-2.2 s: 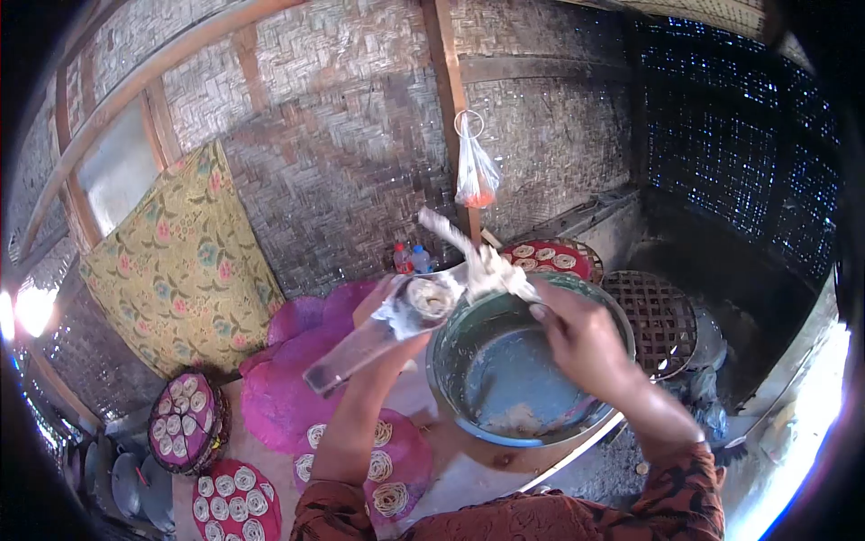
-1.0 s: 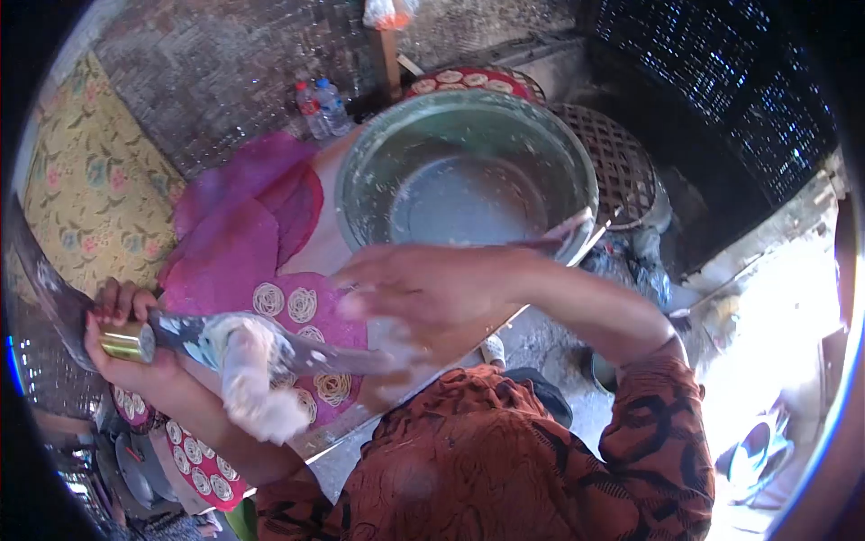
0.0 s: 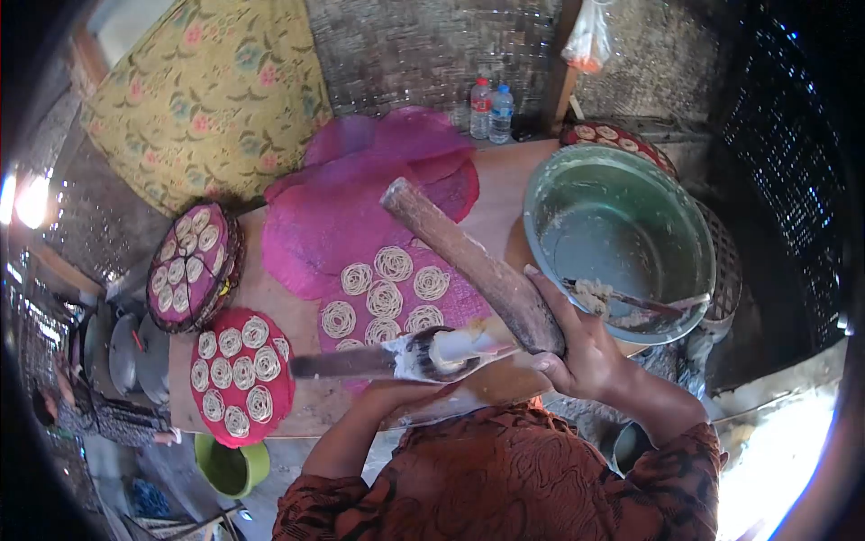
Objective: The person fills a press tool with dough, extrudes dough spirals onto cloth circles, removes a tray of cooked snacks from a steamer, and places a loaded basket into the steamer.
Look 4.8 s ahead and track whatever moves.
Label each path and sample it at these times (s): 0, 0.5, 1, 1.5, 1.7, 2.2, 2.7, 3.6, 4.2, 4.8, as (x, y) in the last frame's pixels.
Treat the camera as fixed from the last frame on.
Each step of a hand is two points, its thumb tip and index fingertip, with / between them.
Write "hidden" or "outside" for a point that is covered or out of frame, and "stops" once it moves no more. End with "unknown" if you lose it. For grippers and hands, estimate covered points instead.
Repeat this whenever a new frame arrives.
wooden press handle with brass cylinder: (432, 356) (465, 372) (464, 311) (461, 296) (447, 284) (445, 285) (451, 288) (393, 312) (237, 441) (228, 445)
wooden press handle with white plunger: (511, 298) (495, 339) (498, 275) (478, 271) (461, 260) (460, 260) (464, 268) (421, 293) (243, 420) (234, 422)
round pink mesh cloth: (345, 216) (345, 216) (345, 216) (345, 216) (345, 216) (345, 216) (345, 216) (345, 216) (345, 216) (341, 186)
left hand: (467, 382)/(464, 346) (486, 400)/(494, 358) (375, 194)/(423, 194) (382, 218)/(408, 220) (359, 210)/(385, 210) (353, 206)/(376, 206) (366, 208)/(387, 215) (252, 240)/(283, 256) (141, 445)/(196, 439) (152, 449)/(203, 445)
right hand: (526, 365)/(542, 273) (519, 375)/(511, 325) (556, 302)/(514, 346) (526, 285)/(513, 322) (511, 276)/(508, 311) (517, 281)/(518, 317) (511, 290)/(516, 319) (525, 295)/(510, 319) (422, 214)/(421, 210) (382, 142)/(384, 136)

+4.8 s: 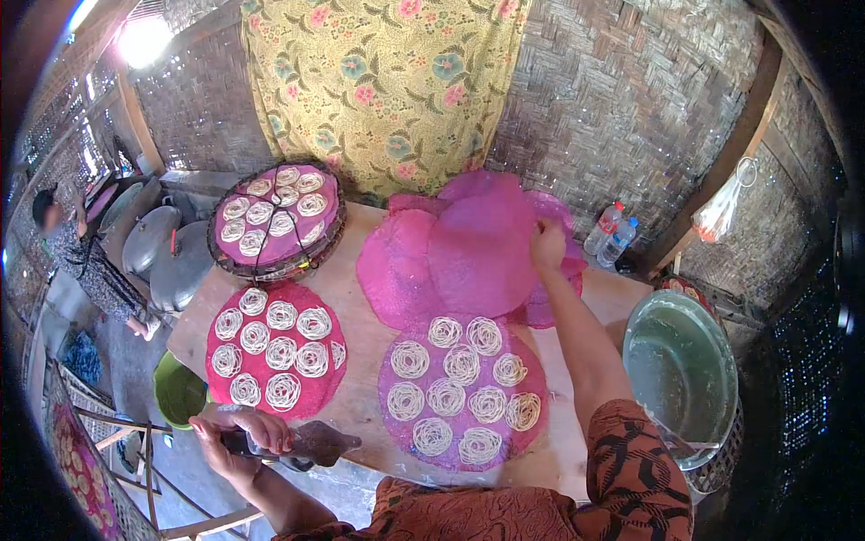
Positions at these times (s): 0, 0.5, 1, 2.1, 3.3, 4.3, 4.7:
wooden press handle with brass cylinder: (295, 461) (291, 470) (292, 478) (304, 475) (293, 467) (299, 465) (282, 476)
wooden press handle with white plunger: (315, 441) (312, 452) (310, 462) (320, 457) (309, 447) (313, 443) (297, 457)
round pink mesh cloth: (480, 243) (454, 229) (459, 389) (465, 395) (446, 249) (427, 262) (427, 262)
round pink mesh cloth: (549, 212) (549, 212) (549, 212) (549, 212) (549, 212) (552, 210) (548, 303)
left hand: (183, 420)/(254, 444) (186, 422)/(253, 447) (186, 421)/(253, 449) (182, 419)/(245, 447) (169, 442)/(228, 468) (168, 439)/(228, 458) (159, 432)/(210, 450)
right hand: (537, 226)/(539, 221) (525, 275)/(510, 252) (470, 474)/(457, 442) (475, 471)/(469, 459) (469, 298)/(462, 286) (573, 192)/(563, 183) (632, 254)/(623, 233)

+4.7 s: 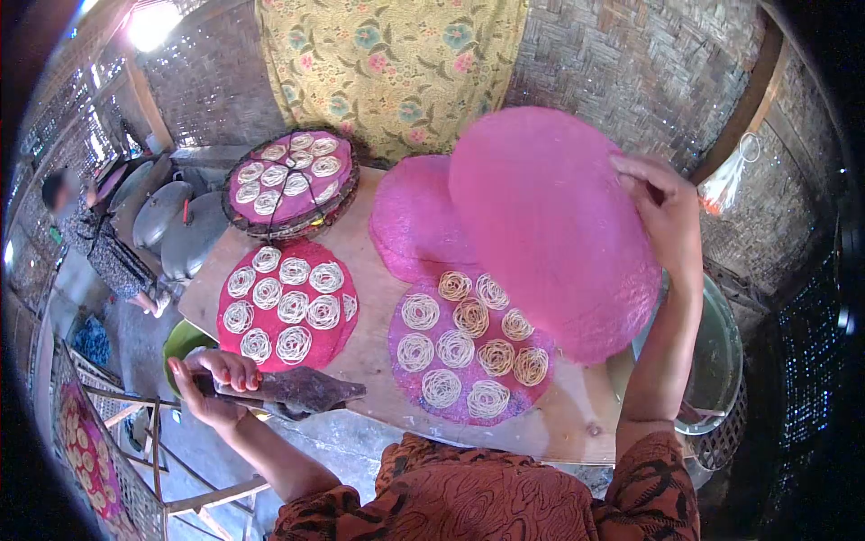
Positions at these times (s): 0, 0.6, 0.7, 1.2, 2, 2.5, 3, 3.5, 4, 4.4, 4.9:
wooden press handle with brass cylinder: (289, 408) (278, 413) (279, 411) (288, 409) (444, 360) (445, 374) (444, 375) (438, 363) (483, 380) (497, 380) (506, 389)
wooden press handle with white plunger: (305, 388) (293, 393) (296, 391) (304, 390) (460, 338) (461, 352) (459, 355) (451, 343) (497, 359) (513, 363) (522, 372)
round pink mesh cloth: (554, 233) (470, 347) stops
left hand: (166, 362)/(217, 380) (160, 369)/(210, 389) (161, 369)/(209, 389) (162, 366)/(212, 387) (348, 263)/(377, 274) (350, 279)/(369, 290) (347, 285)/(369, 297) (333, 263)/(358, 278) (390, 285)/(412, 299) (407, 279)/(425, 297) (423, 288)/(442, 308)
right hand: (629, 181)/(619, 162) (555, 335)/(552, 328) (551, 336)/(551, 328) (550, 338)/(550, 328) (509, 352)/(495, 391) (508, 357)/(517, 406) (509, 365)/(518, 407) (498, 352)/(492, 388) (539, 368)/(540, 409) (556, 375)/(563, 416) (564, 385)/(570, 425)

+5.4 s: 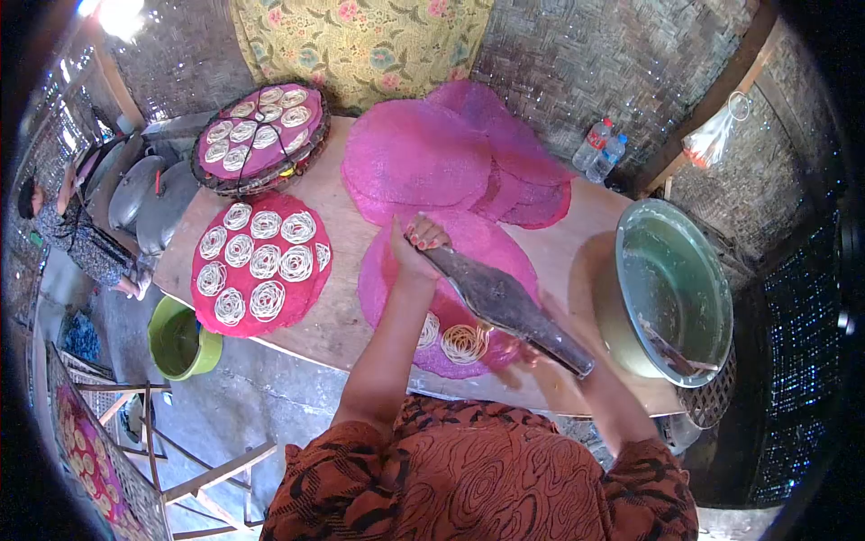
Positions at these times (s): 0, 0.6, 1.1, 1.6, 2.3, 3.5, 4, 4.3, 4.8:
wooden press handle with brass cylinder: (484, 316) (380, 302) (267, 377) (281, 389) (417, 354) (751, 301) (736, 267) (718, 206) (687, 214)
wooden press handle with white plunger: (497, 296) (399, 283) (295, 379) (290, 373) (417, 327) (802, 328) (740, 251) (715, 264) (685, 254)
dough-covered wooden spatula: (669, 350) (669, 350) (669, 350) (669, 350) (669, 350) (669, 350) (669, 350) (665, 342) (674, 298)
left hand: (393, 210)/(406, 231) (249, 211)/(268, 238) (113, 358)/(192, 404) (143, 365)/(219, 399) (284, 244)/(343, 224) (753, 315)/(748, 293) (752, 264)/(752, 242) (728, 233)/(722, 219) (696, 239)/(697, 219)
right hand: (545, 284)/(507, 321) (458, 349)/(452, 320) (452, 325)/(436, 317) (431, 328)/(424, 325) (477, 365)/(474, 362) (824, 254)/(833, 237) (772, 257)/(767, 252) (675, 342)/(676, 334) (695, 306)/(681, 300)

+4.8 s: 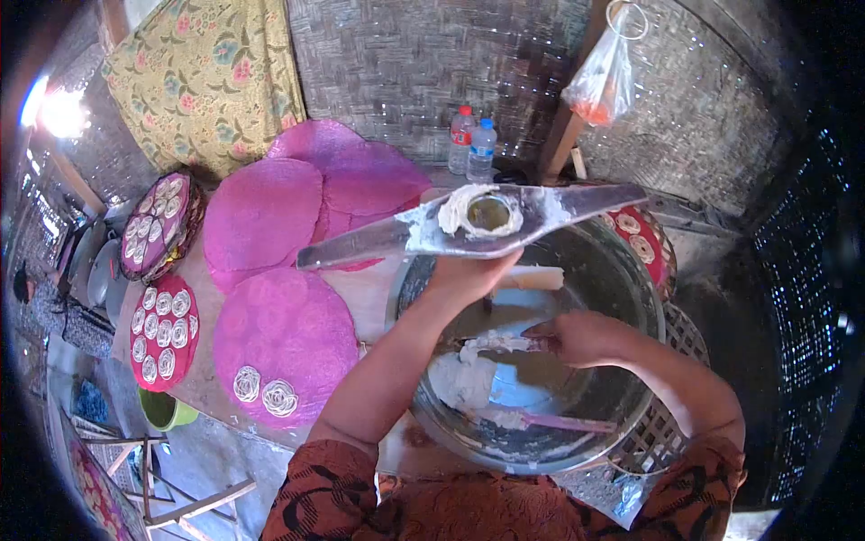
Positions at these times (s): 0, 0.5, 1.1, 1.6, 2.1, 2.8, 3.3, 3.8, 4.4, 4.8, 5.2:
wooden press handle with brass cylinder: (487, 215) (487, 219) (477, 212) (421, 93) (526, 330) (502, 351) (482, 330) (514, 384) (407, 339) (186, 366) (70, 370)
wooden press handle with white plunger: (492, 281) (504, 277) (487, 288) (410, 320) (244, 379) (283, 414) (273, 442) (266, 456) (257, 474) (254, 483) (251, 491)
dough-covered wooden spatula: (506, 344) (522, 344) (493, 388) (650, 408) (668, 354) (587, 418) (646, 410) (641, 265) (501, 390) (511, 410) (522, 389)
left hand: (518, 251)/(512, 217) (521, 263)/(516, 223) (515, 248)/(515, 222) (587, 187)/(599, 104) (512, 349)/(510, 259) (493, 365)/(476, 300) (516, 377)/(476, 292) (540, 428)/(516, 330) (433, 347)/(373, 290) (209, 404)/(168, 348) (78, 374)/(93, 376)
right hand: (553, 351)/(531, 342) (571, 349)/(550, 339) (530, 404)/(511, 382) (710, 434)/(697, 407) (727, 383)/(729, 339) (655, 448)/(645, 435) (725, 437)/(733, 418) (663, 410)/(708, 377) (574, 482)/(574, 447) (552, 410)/(528, 388) outside/(319, 480)

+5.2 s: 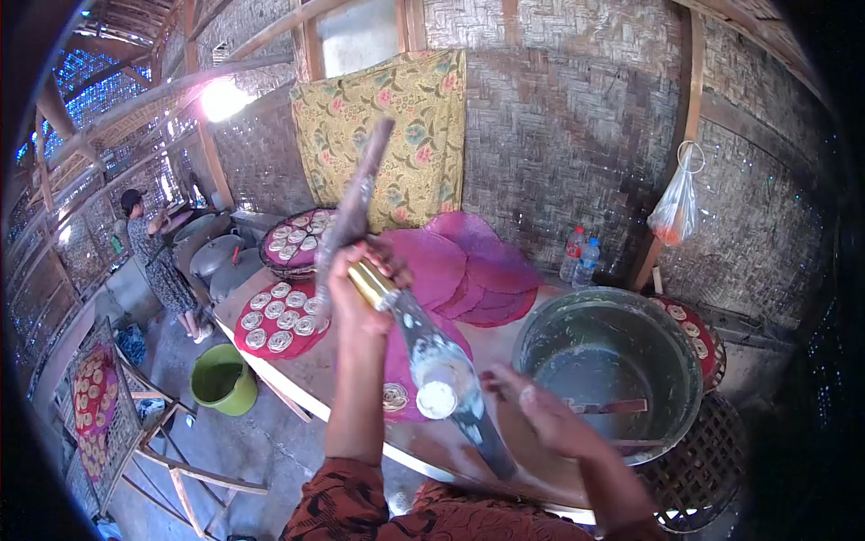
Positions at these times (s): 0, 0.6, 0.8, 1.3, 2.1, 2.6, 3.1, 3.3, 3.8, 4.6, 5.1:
wooden press handle with brass cylinder: (346, 243) (349, 322) (338, 325) (342, 349) (343, 323) (328, 306) (335, 313) (340, 315) (354, 292) (355, 290) (359, 282)
wooden press handle with white plunger: (441, 368) (395, 269) (332, 268) (326, 300) (357, 302) (339, 290) (346, 299) (348, 303) (362, 280) (364, 280) (369, 272)
left hand: (359, 248)/(365, 258) (351, 325)/(354, 315) (337, 345)/(349, 334) (336, 367)/(353, 363) (321, 278)/(334, 274) (307, 264)/(318, 263) (311, 270)/(324, 270) (313, 267)/(324, 269) (321, 257)/(334, 257) (323, 258)/(334, 259) (325, 241)/(334, 245)
right hand: (509, 399)/(485, 378) (374, 285)/(404, 271) (316, 304)/(345, 249) (311, 310)/(341, 300) (365, 314)/(366, 339) (342, 301)/(350, 323) (348, 312)/(356, 335) (360, 326)/(367, 342) (370, 284)/(378, 308) (372, 285)/(383, 307) (387, 276)/(389, 303)

